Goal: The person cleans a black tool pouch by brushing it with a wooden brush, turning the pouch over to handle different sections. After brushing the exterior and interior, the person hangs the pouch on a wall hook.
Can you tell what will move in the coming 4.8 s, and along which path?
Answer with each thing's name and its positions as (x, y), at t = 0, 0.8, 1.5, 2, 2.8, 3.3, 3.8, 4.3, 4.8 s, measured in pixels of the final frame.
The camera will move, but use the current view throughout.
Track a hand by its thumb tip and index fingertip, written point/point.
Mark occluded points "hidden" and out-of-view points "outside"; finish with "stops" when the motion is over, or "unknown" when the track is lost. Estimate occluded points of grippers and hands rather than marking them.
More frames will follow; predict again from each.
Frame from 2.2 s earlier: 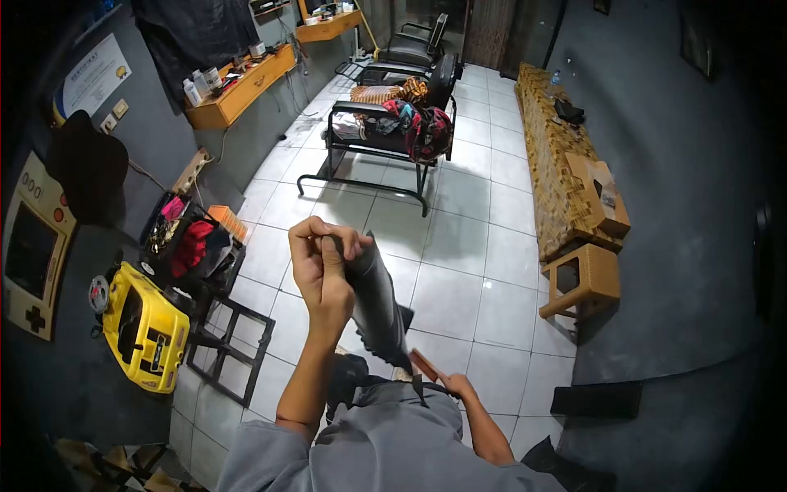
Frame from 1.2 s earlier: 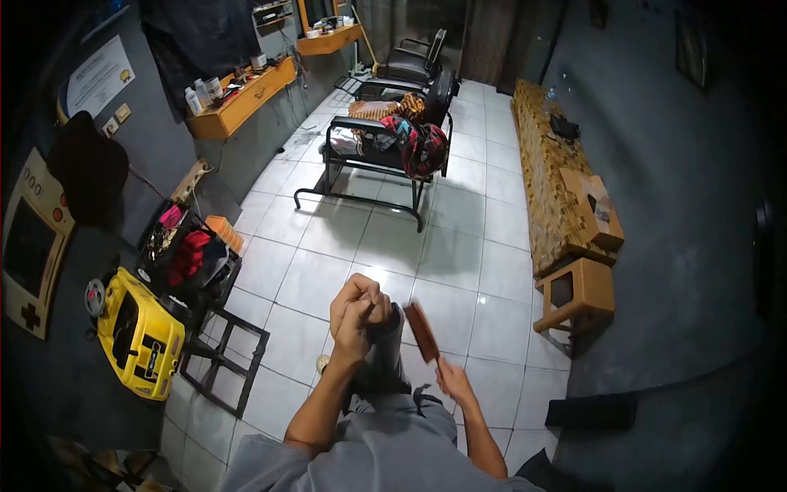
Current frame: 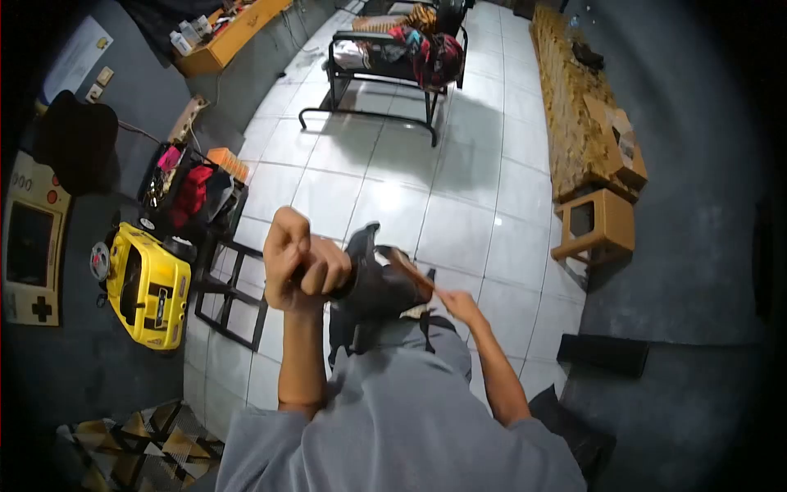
black tool pouch: (379, 283) (356, 261) (262, 250) (244, 245) (217, 241) (173, 227) (168, 217) (167, 218) (168, 232)
wooden brush: (412, 271) (410, 265) (357, 253) (331, 182) (265, 156) (354, 282) (292, 222) (253, 200) (334, 264)
left hand: (288, 246)/(294, 248) (265, 191)/(280, 186) (187, 203)/(195, 193) (276, 194)/(289, 197) (234, 214)/(236, 209) (193, 194)/(190, 185) (172, 186)/(170, 182) (188, 190)/(186, 189) (168, 188)/(173, 185)
right hand: (437, 293)/(447, 309) (426, 287)/(431, 301) (368, 260)/(377, 283) (339, 243)/(344, 248) (267, 194)/(268, 215) (354, 279)/(371, 286) (291, 228)/(296, 247) (262, 221)/(265, 243) (339, 273)/(355, 284)

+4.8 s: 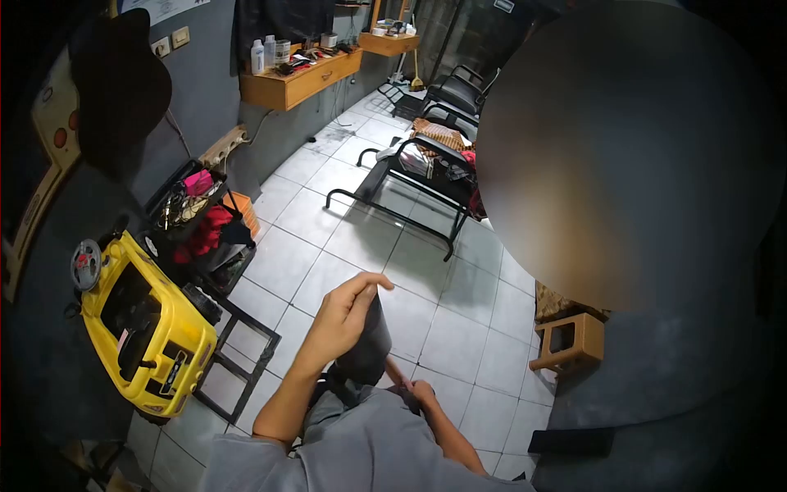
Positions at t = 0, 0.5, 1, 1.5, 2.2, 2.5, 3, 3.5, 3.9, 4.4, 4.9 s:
black tool pouch: (366, 344) (374, 323) (366, 300) (398, 309) (404, 290) (390, 292) (399, 303) (420, 280) (413, 283) (392, 281) (396, 288)
wooden brush: (395, 370) (395, 342) (431, 304) (401, 382) (396, 377) (444, 301) (399, 370) (401, 351) (416, 350) (387, 382) (404, 259)
left hand: (378, 288)/(385, 288) (394, 295)/(405, 283) (408, 320)/(410, 265) (425, 324)/(417, 260) (424, 309)/(403, 242) (421, 316)/(402, 252) (419, 303)/(387, 235) (439, 296)/(397, 230) (445, 299)/(382, 236) (435, 288)/(341, 247) (445, 307)/(360, 258)
right hand: (402, 379)/(411, 389) (402, 347)/(397, 364) (439, 339)/(421, 356) (405, 383)/(409, 391) (407, 381)/(411, 393) (447, 343)/(425, 359) (406, 380)/(411, 391) (410, 355)/(402, 371) (425, 353)/(409, 368) (389, 381)/(391, 392) (422, 335)/(405, 351)

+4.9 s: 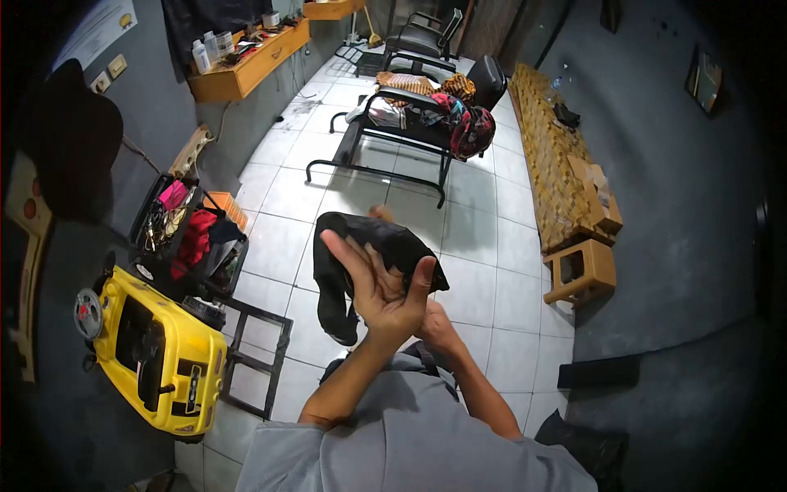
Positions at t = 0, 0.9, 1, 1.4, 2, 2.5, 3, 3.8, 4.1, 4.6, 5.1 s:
black tool pouch: (369, 256) (347, 248) (345, 251) (357, 262) (350, 273) (376, 267) (375, 276) (383, 305) (387, 324) (409, 321) (421, 309)
wooden brush: (384, 218) (401, 339) (402, 346) (425, 235) (418, 265) (411, 349) (416, 253) (401, 269) (417, 338) (409, 327) (396, 268)
left hand: (429, 266)/(322, 232) (403, 251)/(298, 239) (399, 251)/(296, 237) (418, 268)/(338, 227) (399, 260)/(358, 222) (405, 263)/(379, 217) (408, 272)/(397, 230) (395, 267)/(397, 259) (396, 293)/(403, 293) (403, 290)/(410, 291) (397, 282)/(402, 288)
right hand: (420, 295)/(406, 315) (403, 332)/(408, 338) (404, 343)/(412, 349) (439, 289)/(414, 305) (437, 299)/(425, 319) (420, 344)/(428, 353) (431, 298)/(418, 314) (421, 303)/(413, 318) (427, 346)/(434, 355) (416, 335)/(421, 347) (432, 295)/(425, 317)

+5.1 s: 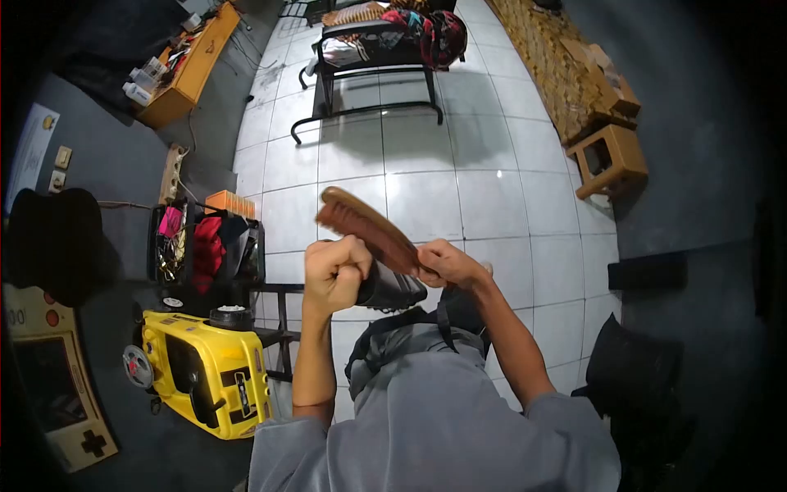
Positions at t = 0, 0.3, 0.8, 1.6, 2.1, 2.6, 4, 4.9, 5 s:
black tool pouch: (389, 288) (369, 289) (380, 282) (418, 274) (481, 313) (529, 344) (577, 377) (556, 382) (590, 389)
wooden brush: (369, 230) (425, 280) (417, 213) (436, 251) (526, 265) (557, 315) (613, 336) (581, 350) (623, 357)
left hand: (351, 264)/(359, 270) (304, 290)/(309, 299) (364, 246)/(375, 222) (406, 292)/(400, 276) (506, 325)/(508, 314) (491, 351)/(499, 331) (551, 359)/(575, 339) (533, 371)/(561, 350) (570, 385)/(608, 367)
right hand: (418, 251)/(420, 276) (437, 282)/(452, 283) (415, 266)/(410, 269) (462, 285)/(458, 272) (527, 305)/(543, 292) (551, 360)/(556, 341) (606, 367)/(610, 356) (582, 380)/(583, 370) (612, 385)/(618, 374)

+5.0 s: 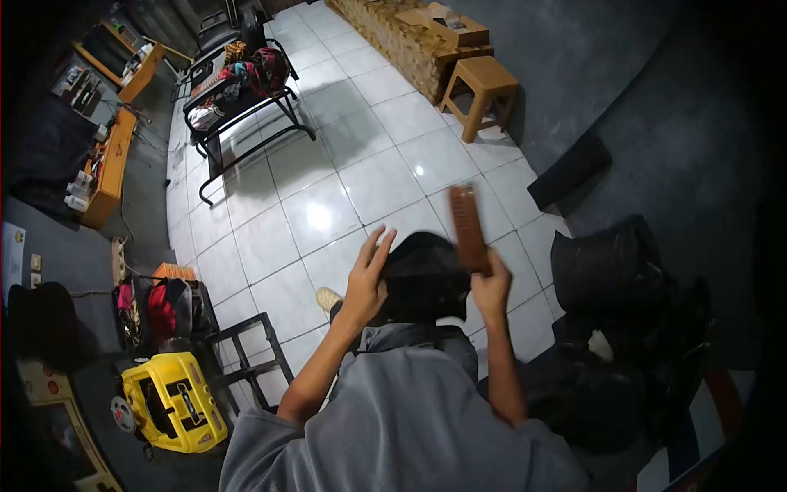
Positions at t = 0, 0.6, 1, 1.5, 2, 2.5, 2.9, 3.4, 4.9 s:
black tool pouch: (422, 277) (399, 304) (439, 260) (393, 287) (448, 269) (447, 265) (459, 270) (458, 298) (465, 280)
wooden brush: (467, 229) (422, 293) (526, 248) (417, 288) (547, 231) (468, 236) (511, 262) (472, 225) (505, 243)
left hand: (376, 277)/(394, 232) (376, 322)/(390, 313) (378, 283)/(397, 233) (384, 326)/(385, 311) (415, 260)/(431, 246) (427, 257)/(445, 227) (446, 312)/(441, 267) (441, 299)/(445, 298) (396, 208)/(377, 178)
right hand: (477, 267)/(477, 250) (451, 316)/(448, 309) (494, 272)/(499, 248) (449, 312)/(446, 303) (507, 246)/(505, 242) (459, 261)/(444, 259) (487, 264)/(471, 244) (488, 267)/(489, 256) (490, 287)/(496, 281)

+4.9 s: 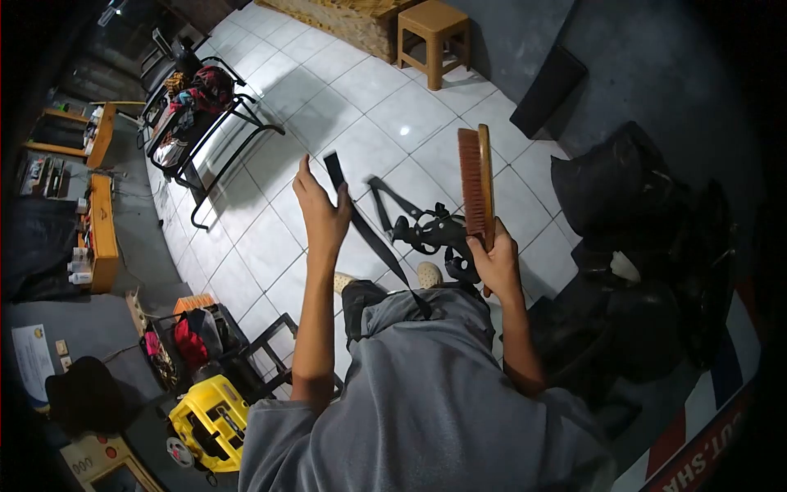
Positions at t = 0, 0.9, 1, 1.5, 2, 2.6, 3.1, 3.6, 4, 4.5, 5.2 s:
black tool pouch: (438, 236) (428, 261) (433, 261) (447, 263) (419, 266) (401, 284) (361, 259) (358, 256) (373, 260) (316, 275) (208, 270)
wooden brush: (476, 184) (456, 196) (460, 186) (442, 193) (484, 142) (409, 202) (452, 215) (439, 226) (477, 199) (446, 256) (350, 226)
left hand: (342, 183)/(312, 159) (370, 211)/(358, 198) (419, 251)/(415, 236) (428, 279)/(423, 263) (411, 265)/(401, 258) (402, 235)/(404, 226) (340, 233)/(349, 219) (343, 244)/(353, 218) (366, 231)/(372, 214) (304, 258)/(315, 228) (200, 256)/(205, 256)
right hand: (471, 236)/(478, 228) (467, 247)/(471, 233) (463, 240)/(469, 228) (471, 258)/(479, 227) (486, 185)/(502, 175) (429, 248)/(432, 226) (459, 237)/(464, 243) (452, 248)/(456, 236) (485, 234)/(477, 245) (456, 264)/(468, 261) (348, 234)/(356, 222)

